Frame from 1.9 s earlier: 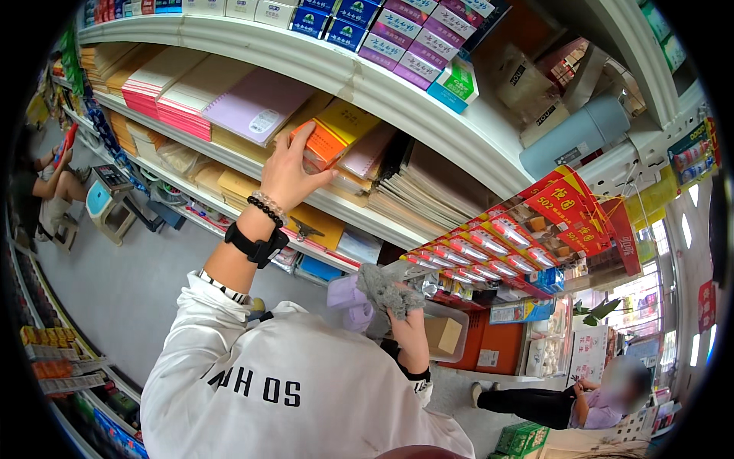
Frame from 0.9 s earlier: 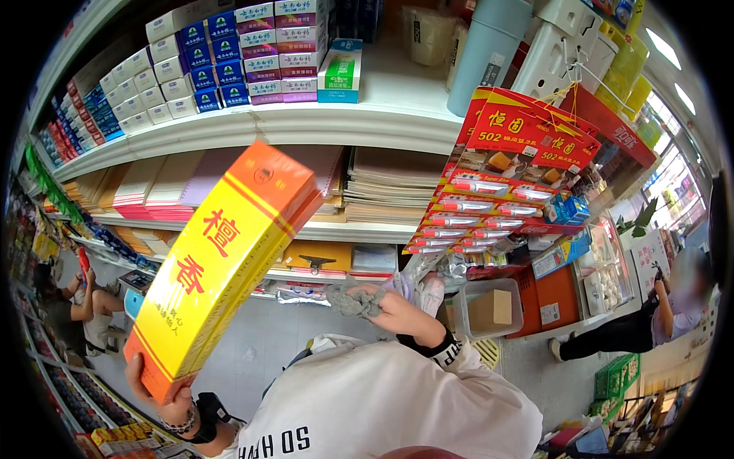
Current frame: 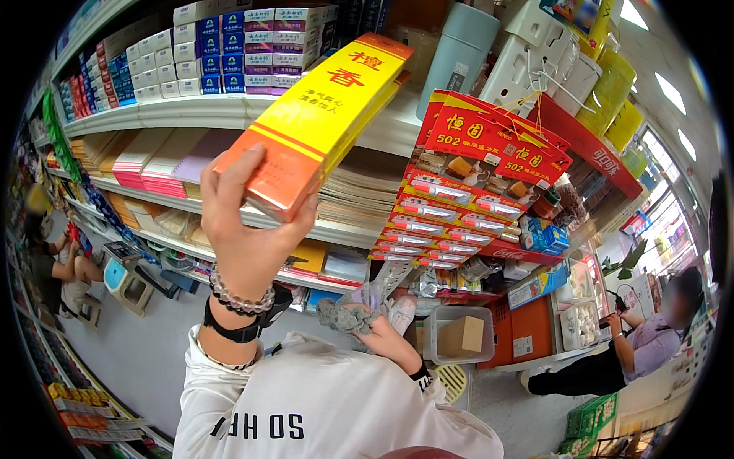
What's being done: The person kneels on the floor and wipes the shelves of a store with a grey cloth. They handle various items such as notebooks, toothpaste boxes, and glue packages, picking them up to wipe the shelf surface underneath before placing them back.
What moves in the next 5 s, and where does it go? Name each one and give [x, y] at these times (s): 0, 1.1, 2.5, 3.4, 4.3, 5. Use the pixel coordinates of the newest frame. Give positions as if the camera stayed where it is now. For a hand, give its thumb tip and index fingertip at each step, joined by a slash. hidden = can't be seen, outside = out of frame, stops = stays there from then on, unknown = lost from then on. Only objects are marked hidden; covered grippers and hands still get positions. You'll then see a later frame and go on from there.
pair of yellow and orange incense boxes: [321, 118] [370, 94] [369, 71] [366, 80] stops
grey cloth: [346, 316] [353, 317] [348, 289] [329, 143] [323, 141] [197, 127]
left hand: [300, 199]/[262, 147] [397, 149]/[362, 94] [370, 109]/[358, 81] [205, 87]/[208, 59] [97, 130]/[96, 114] [189, 148]/[189, 124]
right hand: [350, 328]/[341, 310] [357, 329]/[350, 308] [345, 303]/[339, 285] [326, 177]/[313, 139] [320, 163]/[311, 131] [235, 157]/[250, 123]

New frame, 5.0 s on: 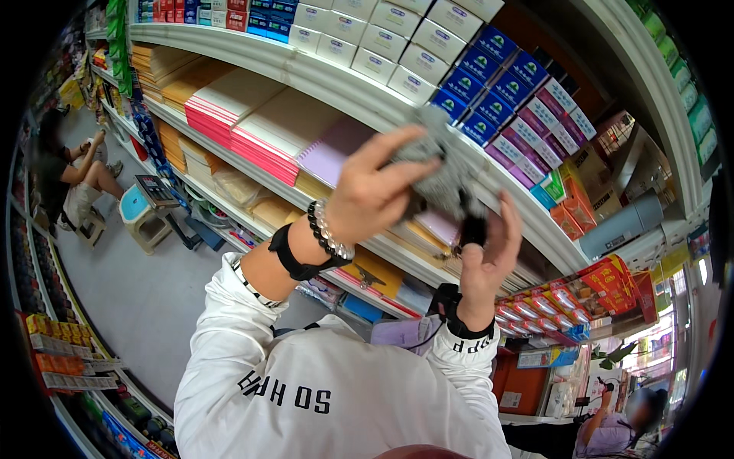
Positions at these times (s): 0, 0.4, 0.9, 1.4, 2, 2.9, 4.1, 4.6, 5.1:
grey cloth: [442, 170] [324, 61] [298, 61] [261, 53] [455, 192] [580, 327] [531, 318] [552, 318] [563, 345]
red 502 super glue card: [568, 301] [568, 301] [568, 301] [568, 301] [568, 301] [568, 301] [566, 283] [563, 284] [548, 283]
bunch of red 502 super glue cards: [602, 262] [602, 262] [602, 262] [602, 262] [602, 262] [602, 262] [602, 262] [602, 262] [604, 334]
left hand: [405, 182]/[438, 164] [318, 83]/[314, 65] [276, 69]/[272, 57] [253, 65]/[251, 54] [426, 194]/[443, 187] [522, 298]/[536, 272] [533, 276]/[532, 263] [511, 297]/[505, 297] [501, 267]/[494, 268]
right hand: [475, 236]/[498, 203] [491, 200]/[515, 186] [485, 198]/[511, 187] [478, 192]/[505, 182] [453, 265]/[482, 235] [572, 333]/[592, 327] [511, 321]/[528, 313] [530, 321]/[551, 313] [552, 343]/[569, 341]

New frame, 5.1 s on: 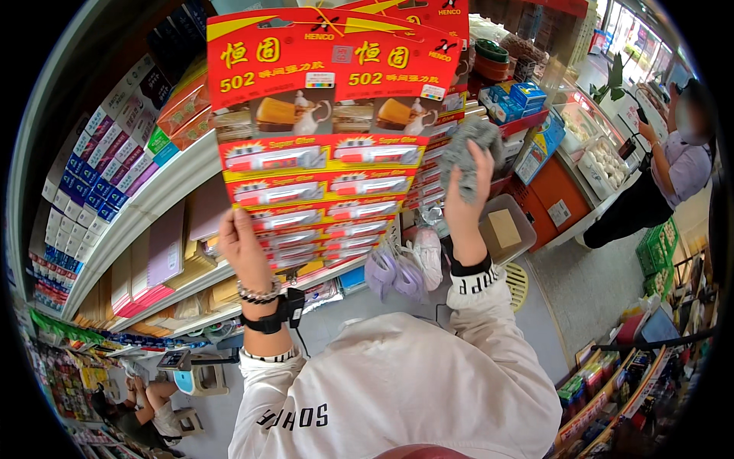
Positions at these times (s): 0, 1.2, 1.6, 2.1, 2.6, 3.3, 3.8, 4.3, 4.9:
grey cloth: [470, 155] [456, 161] [450, 147] [443, 143] [389, 169] [298, 230] [290, 239] [288, 256] [258, 273]
red 502 super glue card: [325, 143] [362, 122] [365, 120] [360, 118] [353, 115] [382, 125] stops
bunch of red 502 super glue cards: [447, 98] [405, 3] [338, 14] [344, 10] [336, 18] [295, 33] hidden hidden hidden
lilac spiral notebook: [166, 246] [166, 246] [166, 246] [166, 246] [166, 246] [166, 246] [166, 246] [166, 246] [175, 261]
left hand: [239, 212]/[248, 212] [301, 196]/[308, 197] [319, 195]/[320, 193] [322, 187]/[320, 176] [316, 187]/[318, 177] [266, 253]/[253, 234] [237, 222]/[226, 213] [212, 248]/[215, 251] [174, 285]/[184, 276]
right hand: [454, 168]/[471, 143] [457, 132]/[450, 105] [446, 113]/[443, 87] [443, 110]/[444, 84] [378, 173]/[379, 147] [305, 242]/[292, 218] [290, 232]/[283, 220] [292, 249]/[283, 238] [261, 272]/[253, 262]

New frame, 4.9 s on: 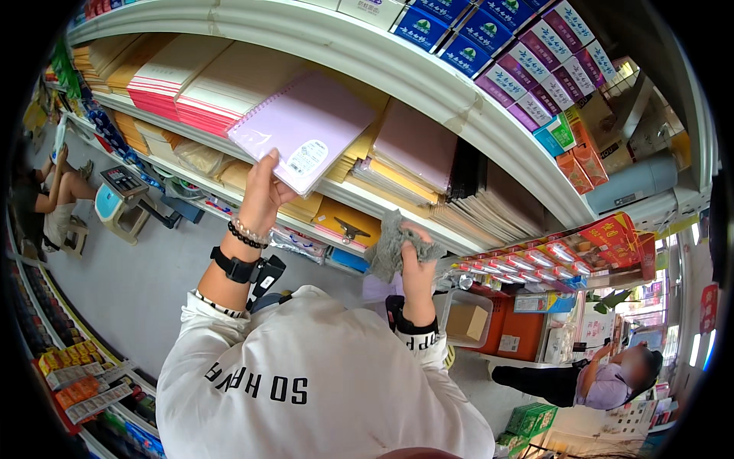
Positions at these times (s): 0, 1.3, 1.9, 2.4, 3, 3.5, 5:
grey cloth: [398, 244] [377, 276] [380, 282] [363, 270] [369, 286] [389, 290] [369, 248]
lilac spiral notebook: [302, 130] [284, 108] [402, 145] stops
clear stationery packets with pink header: hidden hidden [284, 112] [289, 123] [329, 108] [380, 139] [418, 155]
left hand: [280, 154]/[294, 155] [274, 123]/[291, 114] [333, 151]/[348, 177] [283, 142]/[295, 145] [344, 117]/[355, 112] [365, 158]/[373, 153] [281, 128]/[270, 94]
right hand: [404, 246]/[403, 231] [399, 268]/[396, 268] [407, 276]/[406, 273] [383, 262]/[379, 263] [387, 280]/[383, 279] [402, 282]/[398, 284] [381, 229]/[384, 214]

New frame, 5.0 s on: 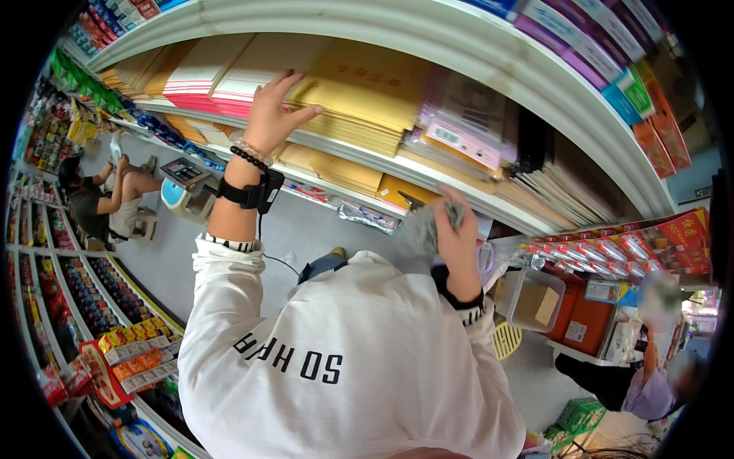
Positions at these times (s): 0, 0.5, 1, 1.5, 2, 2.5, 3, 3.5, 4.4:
grey cloth: [427, 227] [387, 170] [390, 169] [391, 169] [351, 134] [343, 93] [316, 111] [318, 144] [344, 85]
left hand: [319, 106]/[302, 73] [320, 113]/[314, 94] [313, 110]/[306, 93] [308, 109]/[306, 96] [309, 108]/[302, 96] [309, 112]/[301, 101] [312, 111]/[304, 99] [322, 156]/[328, 120] [327, 89]/[324, 68]
right hand: [439, 206]/[443, 189] [410, 139]/[434, 136] [412, 137]/[432, 136] [415, 137]/[429, 135] [361, 116]/[377, 98] [311, 91]/[314, 68] [327, 114]/[328, 80] [305, 184]/[322, 109] unknown

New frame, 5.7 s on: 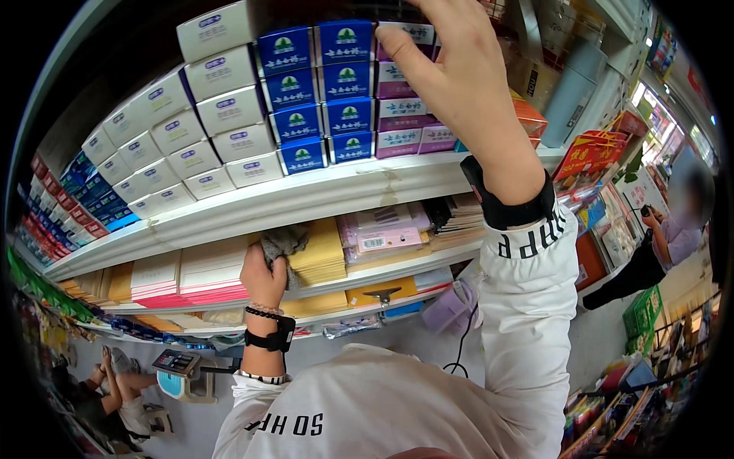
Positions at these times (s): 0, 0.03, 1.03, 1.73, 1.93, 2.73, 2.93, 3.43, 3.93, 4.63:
grey cloth: [283, 246] [285, 245] [291, 243] [240, 253] [243, 255] [241, 260] [242, 259] [231, 272] [284, 334] [223, 267]
white and purple toothpaste box: [216, 31] [216, 31] [216, 31] [216, 31] [216, 31] [200, 33] [208, 28] [263, 84] [344, 360] [309, 244]
left hand: [276, 256]/[267, 245] [276, 256]/[267, 244] [284, 254]/[271, 240] [230, 255]/[215, 235] [235, 261]/[222, 238] [240, 264]/[225, 245] [237, 261]/[226, 248] [227, 288]/[216, 273] [281, 343]/[294, 346] [218, 257]/[211, 242]
right hand: [395, 30]/outside [389, 29]/outside [354, 62]/[356, 9] [547, 195]/[542, 153] [678, 201]/[686, 167] [206, 43]/[259, 1] [233, 19]/outside [374, 214]/[416, 158] [340, 385]/[334, 369] [319, 270]/[325, 251]

